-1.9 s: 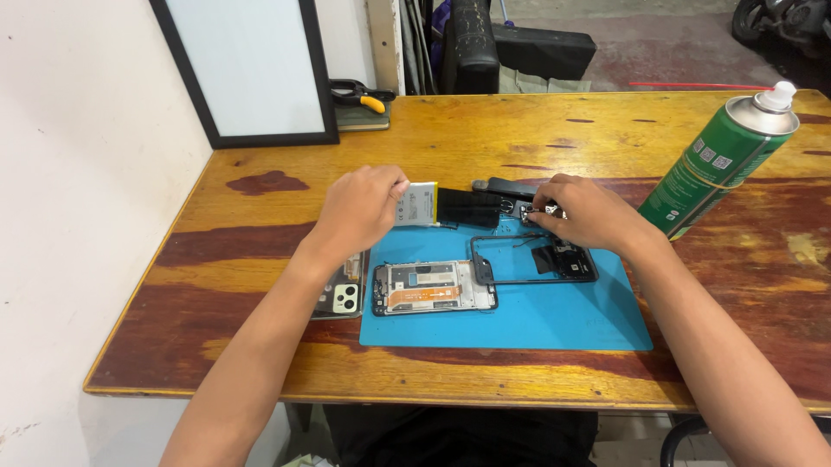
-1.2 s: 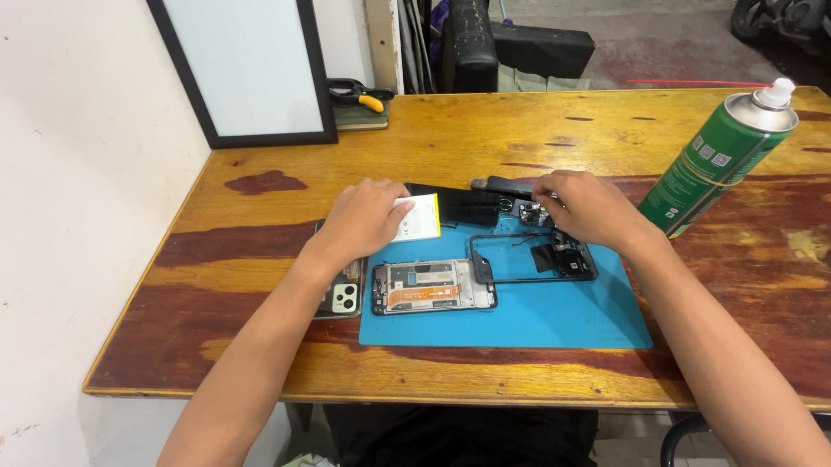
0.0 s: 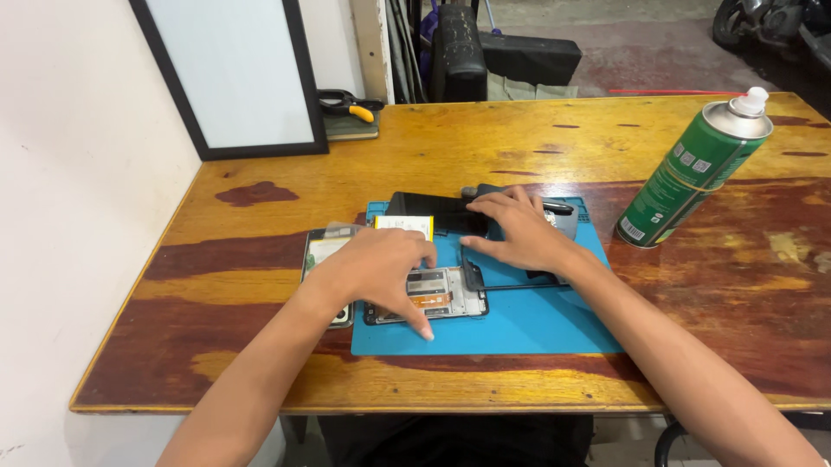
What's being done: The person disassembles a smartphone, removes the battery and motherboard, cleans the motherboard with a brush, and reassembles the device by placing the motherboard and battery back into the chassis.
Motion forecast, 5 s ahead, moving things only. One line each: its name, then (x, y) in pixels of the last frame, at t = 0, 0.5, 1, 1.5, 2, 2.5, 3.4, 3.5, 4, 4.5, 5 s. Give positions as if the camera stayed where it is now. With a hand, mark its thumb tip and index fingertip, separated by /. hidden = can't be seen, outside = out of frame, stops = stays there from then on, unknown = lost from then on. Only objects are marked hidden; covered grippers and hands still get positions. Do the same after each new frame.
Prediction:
phone chassis with orange flex cable: (427, 294) (424, 294) (425, 296) (418, 289) (429, 297) (431, 284) (430, 282) (432, 281) (431, 283) (429, 249) (383, 200)
left hand: (425, 341)/(427, 265) (419, 288)/(415, 270) (422, 272)/(419, 266) (427, 227)/(427, 255) (442, 231)/(455, 270) (441, 230)/(464, 269) (423, 204)/(458, 266) (422, 203)/(464, 264) (449, 223)/(464, 266) (426, 204)/(458, 231) (404, 183)/(396, 184)
right hand: (466, 246)/(471, 208) (468, 239)/(468, 222) (443, 280)/(443, 269) (452, 270)/(443, 261) (458, 260)/(446, 251) (457, 254)/(449, 244) (434, 282)/(423, 252) (437, 285)/(422, 259) (441, 295)/(430, 276) (442, 292)/(434, 275) (475, 225)/(479, 198)

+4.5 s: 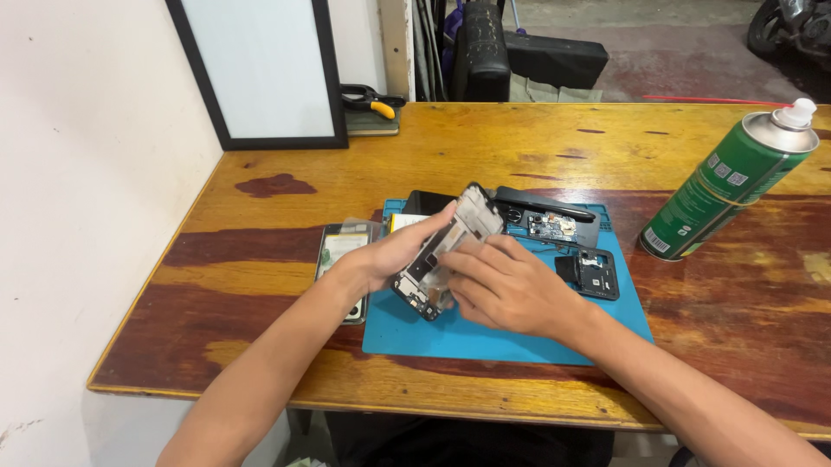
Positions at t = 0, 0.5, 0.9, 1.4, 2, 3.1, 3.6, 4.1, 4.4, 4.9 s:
phone chassis with orange flex cable: (448, 250) (403, 198) (398, 192) (427, 220) (426, 218) (430, 211) (436, 219) (436, 228) (440, 229) (450, 225)
black phone display panel with silver back: (432, 204) (432, 204) (449, 218) (463, 214) (505, 156) (508, 152) (495, 170) (458, 241) (471, 228) (471, 222)
left hand: (448, 205)/(477, 234) (427, 182)/(417, 183) (384, 144)/(411, 183) (430, 178)/(452, 196) (428, 181)/(444, 198) (424, 177)/(452, 191) (436, 183)/(465, 200) (442, 186)/(478, 209) (457, 221)/(465, 219) (463, 222)/(463, 203)
right hand: (459, 296)/(453, 277) (495, 229)/(501, 202) (486, 248)/(484, 204) (509, 226)/(489, 204) (559, 164)/(541, 169) (537, 184)/(527, 165) (526, 193)/(529, 181) (518, 231)/(531, 232) (523, 219)/(523, 188) (476, 224)/(496, 207)

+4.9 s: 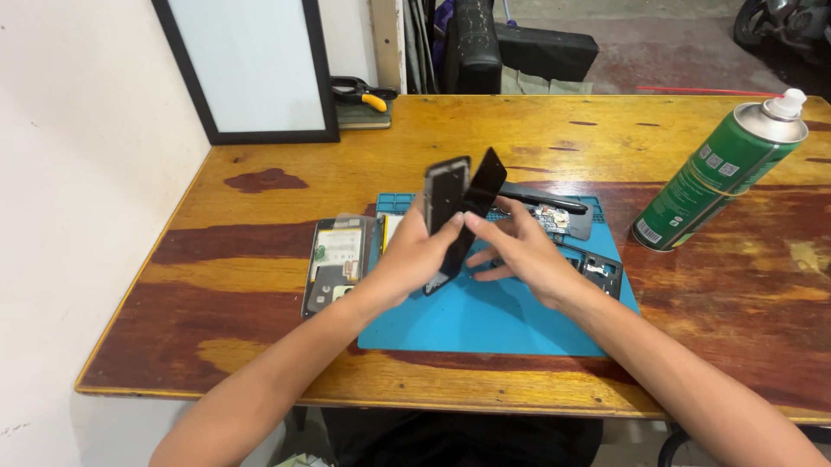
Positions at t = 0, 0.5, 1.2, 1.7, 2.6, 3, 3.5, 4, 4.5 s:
phone chassis with orange flex cable: (445, 218) (431, 226) (441, 229) (442, 221) (451, 207) stops
black phone display panel with silver back: (473, 214) (504, 221) (483, 232) (480, 234) (492, 228) stops
left hand: (459, 215)/(458, 196) (434, 189)/(436, 188) (412, 192)/(426, 191) (403, 184)/(407, 176) (429, 187)/(435, 177) (451, 198)/(441, 179) (454, 203)/(445, 177) stops
right hand: (472, 217)/(491, 199) (492, 204)/(486, 214) (472, 230)/(471, 212) (466, 238)/(465, 210) (479, 219)/(475, 203) stops

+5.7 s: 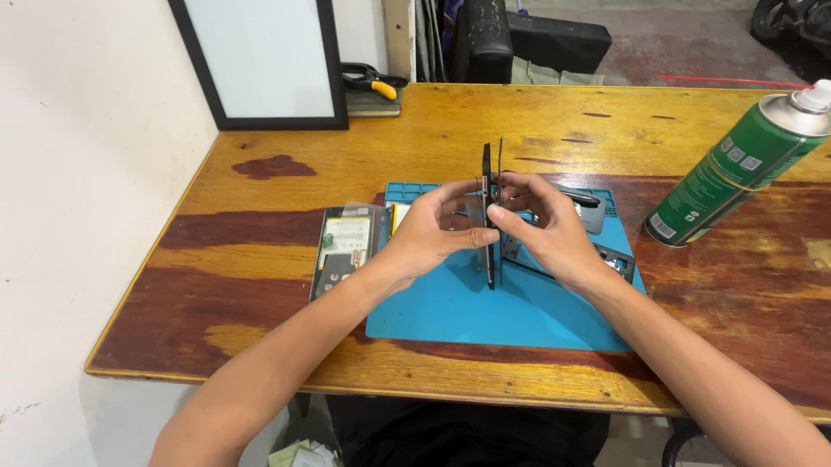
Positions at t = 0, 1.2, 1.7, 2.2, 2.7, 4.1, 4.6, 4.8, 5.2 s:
phone chassis with orange flex cable: (488, 217) (491, 219) (499, 205) (501, 206) (490, 219) (473, 203) (472, 206) (473, 205) (485, 207)
left hand: (496, 237)/(488, 184) (498, 249)/(487, 186) (483, 210)/(462, 176) (485, 223)/(479, 198) (479, 209)/(477, 204) (457, 188)/(458, 183) (470, 198)/(464, 185) (469, 204)/(463, 184) (471, 212)/(477, 189)
right hand: (495, 213)/(496, 182) (488, 228)/(486, 188) (530, 182)/(508, 186) (533, 178)/(511, 181) (516, 188)/(494, 192) (482, 229)/(480, 199) (473, 248)/(491, 197) (473, 247)/(491, 195) (482, 226)/(500, 196)

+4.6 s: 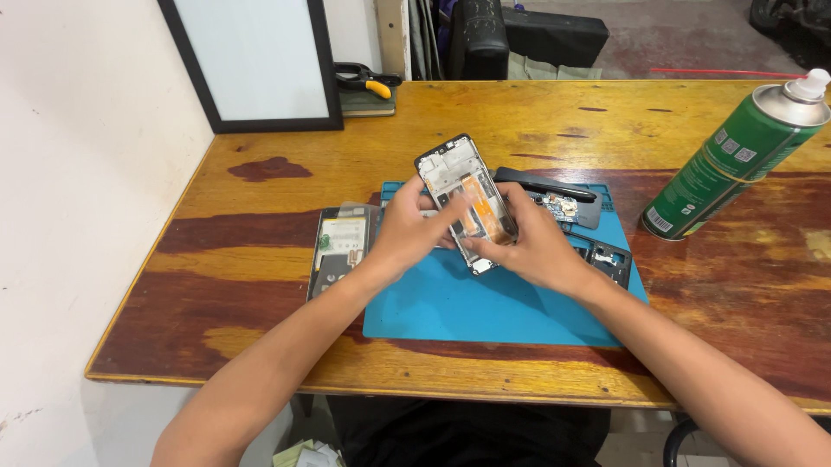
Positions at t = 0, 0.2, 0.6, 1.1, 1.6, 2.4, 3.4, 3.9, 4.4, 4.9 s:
phone chassis with orange flex cable: (466, 204) (467, 203) (479, 204) (491, 218) (504, 208) (501, 214) stops
left hand: (464, 197)/(458, 184) (463, 202)/(457, 182) (465, 210)/(471, 187) (472, 225)/(481, 200) (480, 214)/(475, 222) (483, 230)/(464, 221) (473, 215)/(464, 228) (469, 218)/(465, 221) (471, 216)/(467, 223) (473, 210)/(464, 219)
right hand: (468, 246)/(486, 194) (468, 245)/(485, 192) (477, 224)/(495, 193) (481, 211)/(496, 196) (495, 198)/(517, 183) (492, 199)/(512, 191) (480, 219)/(510, 186) stops

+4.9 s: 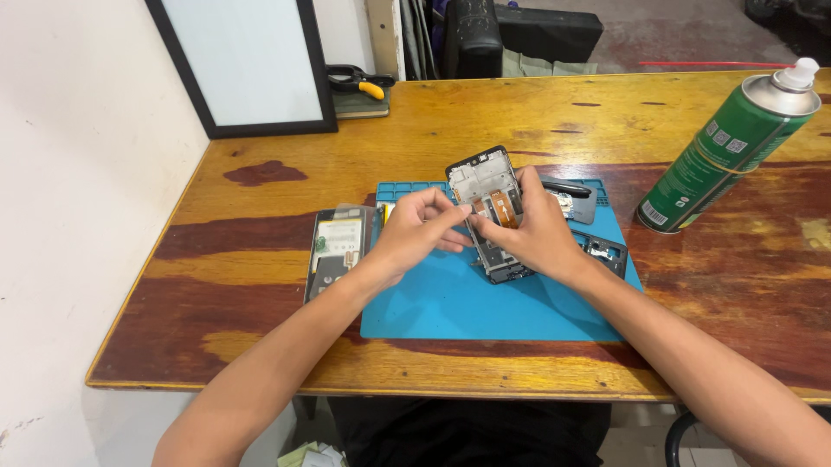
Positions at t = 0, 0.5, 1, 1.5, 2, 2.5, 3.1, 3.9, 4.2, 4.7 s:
phone chassis with orange flex cable: (492, 214) (487, 220) (481, 222) (480, 237) (456, 284) (465, 312) (475, 306) (484, 305) stops
small phone motherboard: (561, 202) (561, 202) (561, 202) (561, 202) (561, 202) (561, 202) (561, 202) (561, 202) (546, 202) (544, 205)
left hand: (466, 209)/(458, 218) (461, 216)/(465, 204) (460, 215)/(460, 209) (453, 200)/(453, 198) (440, 230)/(428, 221) (428, 202)/(416, 188) (434, 207)/(424, 194) (456, 230)/(447, 218) (454, 239)/(449, 224) (453, 243)/(448, 227)
right hand: (474, 219)/(503, 187) (472, 234)/(493, 189) (483, 257)/(485, 195) (473, 272)/(463, 204) (494, 335)/(439, 247) (508, 353)/(450, 271) (509, 356)/(456, 264) (492, 318)/(467, 248) (543, 217)/(558, 187) (550, 221)/(566, 196)

